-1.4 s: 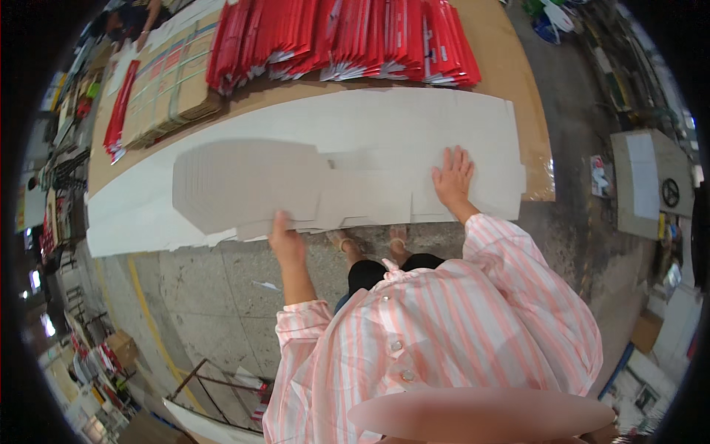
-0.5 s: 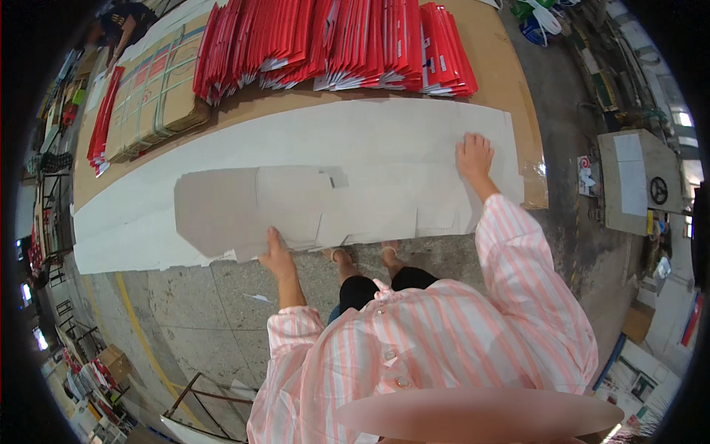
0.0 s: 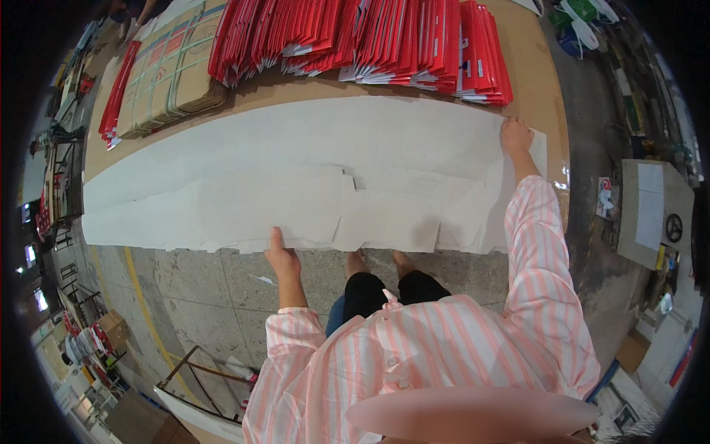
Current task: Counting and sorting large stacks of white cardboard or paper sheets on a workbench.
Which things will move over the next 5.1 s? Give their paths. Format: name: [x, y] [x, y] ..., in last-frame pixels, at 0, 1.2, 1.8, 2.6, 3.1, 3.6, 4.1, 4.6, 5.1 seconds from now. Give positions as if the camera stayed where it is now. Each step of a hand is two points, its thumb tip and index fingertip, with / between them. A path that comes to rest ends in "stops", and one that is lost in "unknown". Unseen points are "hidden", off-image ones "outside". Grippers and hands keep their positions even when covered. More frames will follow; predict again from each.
stack of white die-cut cardboard sheets: [355, 204] [308, 201] [302, 206] [358, 201] [364, 200] [367, 201] [364, 200] [365, 198] [372, 199]
left hand: [276, 229]/[274, 223] [216, 200]/[223, 196] [211, 204]/[222, 199] [287, 223]/[282, 215] [287, 222]/[284, 218] [286, 220]/[283, 215] [283, 219]/[282, 215] [288, 217]/[283, 211] [289, 217]/[289, 214]
right hand: [506, 122]/[511, 118] [476, 185]/[489, 169] [478, 185]/[491, 169] [468, 186]/[484, 169] unknown

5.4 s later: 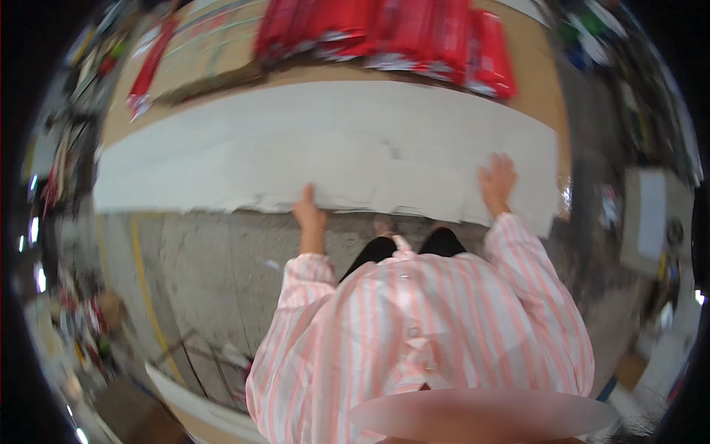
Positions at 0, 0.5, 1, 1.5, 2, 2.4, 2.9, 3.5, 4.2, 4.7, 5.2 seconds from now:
stack of white die-cut cardboard sheets: [383, 178] [375, 173] [388, 178] [402, 178] [396, 178] [389, 176] [393, 175] [399, 177] [421, 181] [463, 190] [435, 183]
left hand: [310, 186]/[309, 186] [304, 182]/[307, 177] [307, 187]/[289, 191] [323, 178]/[322, 176] [320, 178]/[321, 182] [308, 164]/[308, 164] [309, 161]/[309, 162] [324, 178]/[322, 173] [355, 181]/[353, 179] [484, 211]/[490, 189] [341, 174]/[342, 168]

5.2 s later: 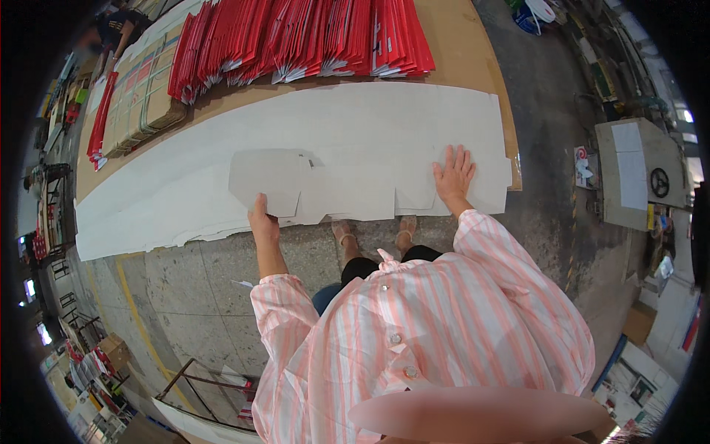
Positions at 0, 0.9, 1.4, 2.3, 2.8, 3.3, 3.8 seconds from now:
stack of white die-cut cardboard sheets: [355, 181] [360, 180] [376, 180] [379, 178] [374, 177] [382, 175] [383, 176]
left hand: [258, 194]/[261, 187] [258, 190]/[264, 185] [349, 190]/[335, 167] [354, 180]/[339, 159] [296, 185]/[283, 173] [323, 187]/[305, 157] [312, 190]/[294, 160]
right hand: [437, 166]/[452, 147] [437, 165]/[453, 147] [445, 168]/[461, 150] [446, 168]/[461, 150] [443, 167]/[459, 150] [467, 148]/[485, 136] [478, 141]/[493, 128]

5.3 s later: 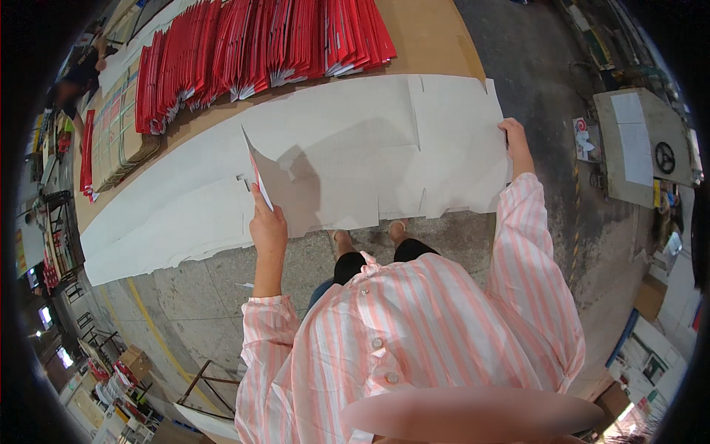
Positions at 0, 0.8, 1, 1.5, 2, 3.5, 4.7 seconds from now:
stack of white die-cut cardboard sheets: [349, 185] [350, 186] [349, 185] [342, 187] stops
left hand: [275, 209]/[251, 186] [273, 207]/[250, 187] [262, 207]/[248, 199] [242, 217]/[245, 212] [251, 218]/[252, 216] stops
right hand: [500, 124]/[501, 123] [498, 129]/[497, 124] [492, 126]/[492, 121] [468, 134]/[480, 118] [447, 149]/[460, 132] unknown

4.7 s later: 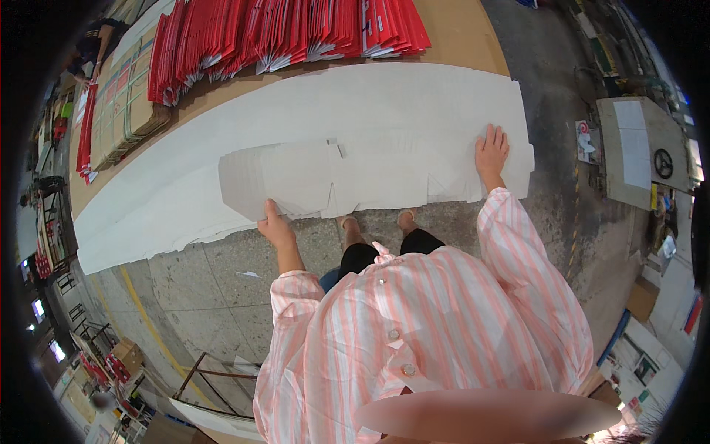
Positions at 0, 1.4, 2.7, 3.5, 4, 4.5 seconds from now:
stack of white die-cut cardboard sheets: [364, 170] [362, 174] [409, 150] [386, 148] [316, 147] [319, 173]
left hand: [269, 201]/[270, 199] [285, 197]/[277, 188] [440, 65]/[441, 64] [406, 73]/[418, 66] [284, 79]/[283, 70] [290, 130]/[292, 129]
right hand: [479, 139]/[490, 125] [482, 137]/[494, 124] [475, 193]/[467, 182] [447, 217]/[435, 209] [365, 216]/[353, 208] [351, 202]/[345, 189]

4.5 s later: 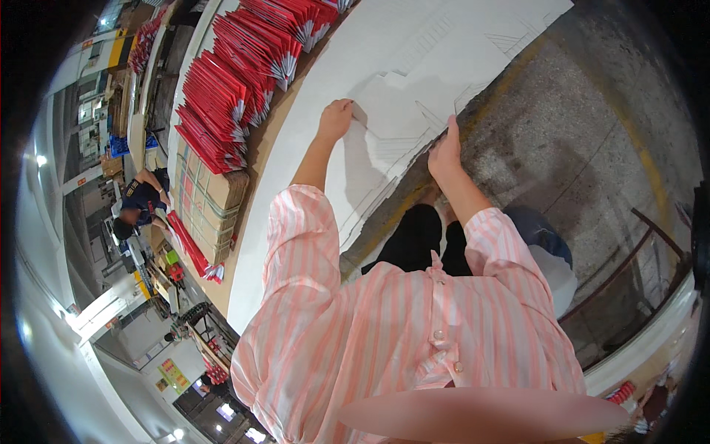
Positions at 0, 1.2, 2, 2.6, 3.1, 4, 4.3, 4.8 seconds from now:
stack of white die-cut cardboard sheets: [405, 117] [400, 136] [388, 152] [369, 167] [354, 189] [334, 215] [329, 221] [324, 234]
left hand: [350, 103]/[353, 103] [355, 123]/[362, 118] [347, 140]/[355, 131] [334, 160]/[341, 153] [314, 186]/[321, 178] [303, 207]/[309, 200] [297, 211]/[303, 205] [289, 223]/[295, 217]
right hand: [451, 116]/[439, 115] [446, 128]/[431, 116] [438, 149]/[423, 134] [423, 159]/[407, 142] [400, 202]/[387, 193] [375, 206]/[366, 193] [376, 217]/[372, 201] [369, 233]/[369, 220]

